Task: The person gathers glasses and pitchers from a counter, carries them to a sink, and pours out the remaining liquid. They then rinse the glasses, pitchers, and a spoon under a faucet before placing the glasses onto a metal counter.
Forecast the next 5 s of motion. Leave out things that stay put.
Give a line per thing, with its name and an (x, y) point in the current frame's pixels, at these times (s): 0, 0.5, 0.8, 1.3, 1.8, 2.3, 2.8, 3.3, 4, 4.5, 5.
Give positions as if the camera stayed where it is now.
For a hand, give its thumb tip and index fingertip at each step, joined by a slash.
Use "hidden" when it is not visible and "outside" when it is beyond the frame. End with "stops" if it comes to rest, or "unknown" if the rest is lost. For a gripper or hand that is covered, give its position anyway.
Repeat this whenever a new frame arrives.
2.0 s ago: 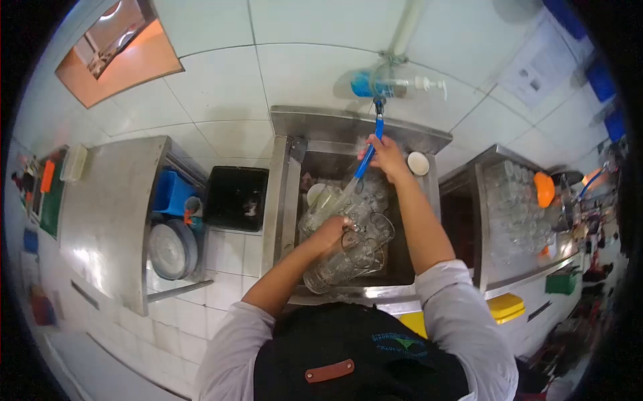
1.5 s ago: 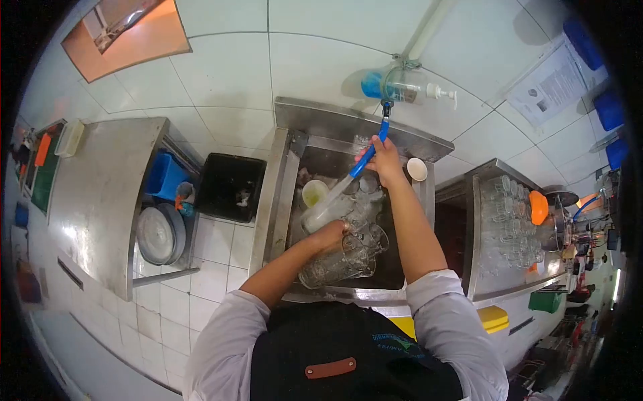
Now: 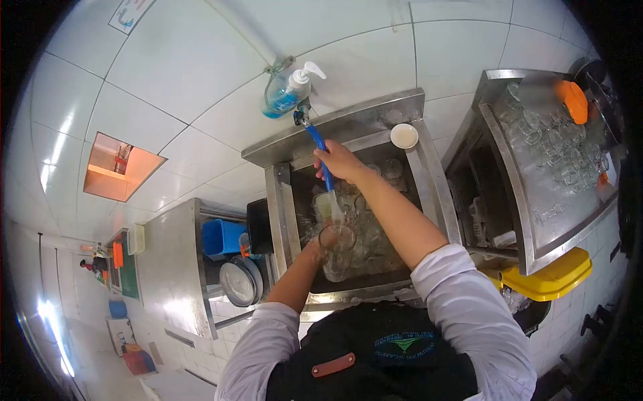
bunch of large glass mugs: (347, 239) (348, 232) (350, 232) (348, 238) (349, 246) (354, 238) (341, 251) (340, 247) (341, 232) (345, 240) (349, 234)
left hand: (342, 221)/(349, 222) (341, 217)/(352, 215) (345, 216)/(353, 213) (339, 219)/(353, 216) (346, 232)/(349, 231) (356, 247)/(356, 238) (346, 246)/(343, 246) (344, 241)/(342, 237) (340, 234)/(338, 225) (337, 229)/(345, 229) (353, 225)/(356, 223)
right hand: (316, 152)/(318, 154) (317, 154)/(321, 156) (318, 155)/(321, 156) (323, 155)/(325, 155) (322, 156)/(325, 157) (319, 158)/(320, 160) (324, 162)/(322, 161) (318, 167)/(315, 165) (325, 171)/(326, 170) (345, 174)/(343, 173) (321, 160)/(321, 155)

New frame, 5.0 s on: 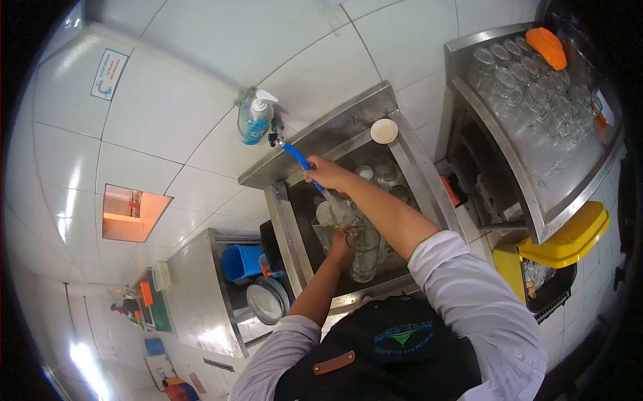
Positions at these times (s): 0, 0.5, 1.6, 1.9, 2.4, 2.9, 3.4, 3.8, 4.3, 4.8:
bunch of large glass mugs: (348, 237) (350, 248) (341, 241) (329, 242) (314, 252) (306, 257) (329, 236) (338, 236) (341, 243) (336, 237)
left hand: (350, 227)/(354, 225) (350, 253)/(347, 237) (346, 251)/(339, 246) (330, 230)/(329, 233) (324, 265)/(313, 259) (305, 275)/(295, 268) (330, 227)/(333, 227) (341, 232)/(338, 227) (350, 249)/(344, 242) (342, 249)/(336, 239)
right hand: (304, 173)/(304, 168) (312, 173)/(309, 166) (383, 204)/(379, 205) (379, 223)/(378, 229) (347, 232)/(331, 234) (342, 257)/(337, 249) (298, 171)/(305, 171) (298, 172)/(308, 171) (429, 235)/(415, 227) (542, 251)/(526, 246)

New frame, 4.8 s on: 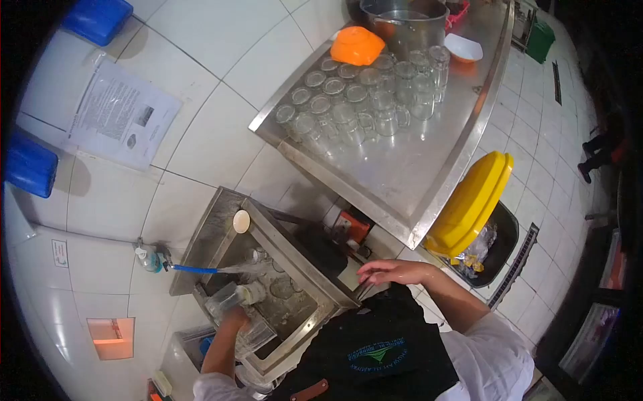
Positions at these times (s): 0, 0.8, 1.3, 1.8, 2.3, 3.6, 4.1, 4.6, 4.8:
bunch of large glass mugs: (239, 315) (218, 345) (225, 348) (276, 304) (414, 141) (402, 140) (403, 133) hidden hidden
left hand: (246, 322)/(241, 316) (236, 356)/(222, 352) (228, 358)/(217, 351) (280, 306)/(274, 304) (410, 169)/(413, 163) (401, 156)/(397, 150) (408, 157)/(417, 151) (410, 158)/(389, 128) (406, 171)/(378, 144)
right hand: (373, 277)/(359, 276) (233, 331)/(227, 338) (248, 347)/(249, 343) (328, 311)/(322, 298) (402, 221)/(423, 183) (462, 140)/(466, 121) (443, 144)/(451, 119) (442, 147)/(448, 121) (441, 149)/(447, 122)

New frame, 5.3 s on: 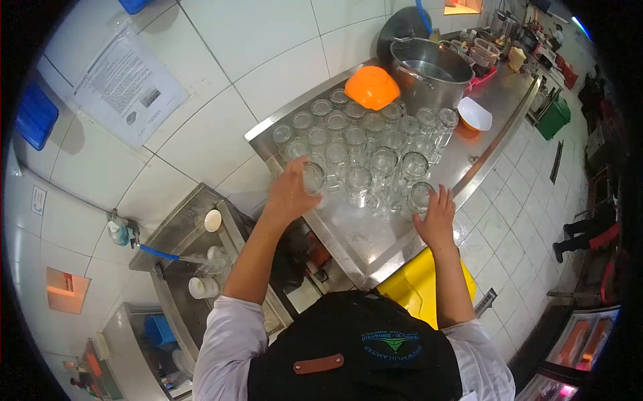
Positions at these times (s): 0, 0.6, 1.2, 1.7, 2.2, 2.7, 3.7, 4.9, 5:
clear glass mug: (359, 181) (354, 186) (330, 194) stops
clear glass mug: (384, 163) (384, 163) (381, 166) (363, 170) stops
slim clear glass mug: (423, 147) (423, 147) (423, 147) (423, 147) (394, 143) (381, 149) (376, 154) stops
left hand: (318, 195)/(306, 161) (320, 183)/(313, 151) (342, 204)/(344, 180) (339, 209)/(342, 176) (353, 199)/(353, 166) (369, 185)/(368, 159) (374, 177)/(371, 155) stops
right hand: (420, 213)/(435, 188) (344, 200)/(343, 179) (381, 176)/(380, 147) (370, 185)/(352, 158) (390, 154)/(386, 131) (389, 163)/(375, 143) (408, 149)/(424, 133) (391, 138)/(402, 116) (390, 138)/(401, 116)

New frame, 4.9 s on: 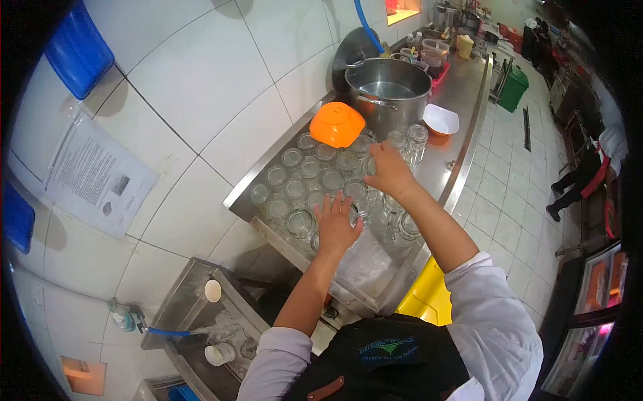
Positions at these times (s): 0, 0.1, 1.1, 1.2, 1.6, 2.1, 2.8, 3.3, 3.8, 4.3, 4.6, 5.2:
clear glass mug: hidden hidden (400, 198) (400, 199) (396, 224) (397, 222) (357, 260) (356, 258) (356, 258) (356, 258) (356, 258) hidden
clear glass mug: (408, 226) (408, 226) (407, 221) (411, 215) (420, 199) (423, 191) (381, 233) (372, 235) stops
tall clear glass mug: (417, 140) (417, 140) (417, 140) (417, 140) (417, 140) (417, 140) (417, 140) (417, 140) (419, 135) (423, 149) (418, 186) (382, 216)
left hand: (358, 219)/(349, 198) (358, 219)/(349, 198) (384, 206)/(408, 189) (387, 204)/(413, 190) (401, 236)/(397, 211) (413, 230)/(396, 207) (378, 265)/(352, 247) (371, 267)/(367, 239) (373, 262)/(365, 237) (372, 262)/(359, 238) (372, 264)/(360, 240) (359, 284)/(348, 267)
right hand: (369, 177)/(374, 152) (368, 177)/(374, 152) (408, 234)/(418, 206) (417, 229)/(417, 201) (423, 211)/(418, 185) (435, 208)/(426, 175) (383, 245)/(382, 219) (390, 200)/(387, 177) (395, 138)/(385, 133) (429, 149)/(425, 128) (432, 185)/(417, 165) (398, 211)/(380, 192)

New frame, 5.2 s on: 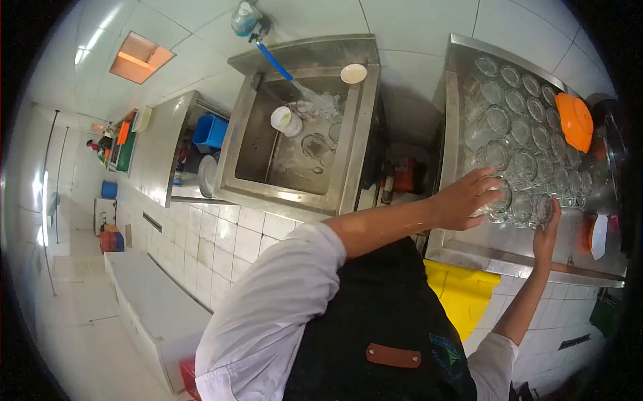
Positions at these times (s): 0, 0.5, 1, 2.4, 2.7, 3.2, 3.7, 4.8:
bunch of small glass mugs: (315, 147) (315, 147) (302, 137) (298, 122) (294, 111) (309, 111) (309, 105) (321, 116)
left hand: (484, 219)/(501, 199) (320, 149)/(322, 151) (315, 150)/(304, 147) (319, 142)/(322, 139) (315, 127)/(315, 121) (328, 129)/(317, 114) (329, 114)/(318, 116) (335, 125)/(330, 123)
right hand: (543, 225)/(555, 197) (507, 257)/(520, 249) (351, 186)/(354, 177) (313, 133)/(319, 136) (329, 141)/(333, 136) (334, 129)/(338, 131) (317, 113)/(317, 105) (335, 127)/(339, 117)

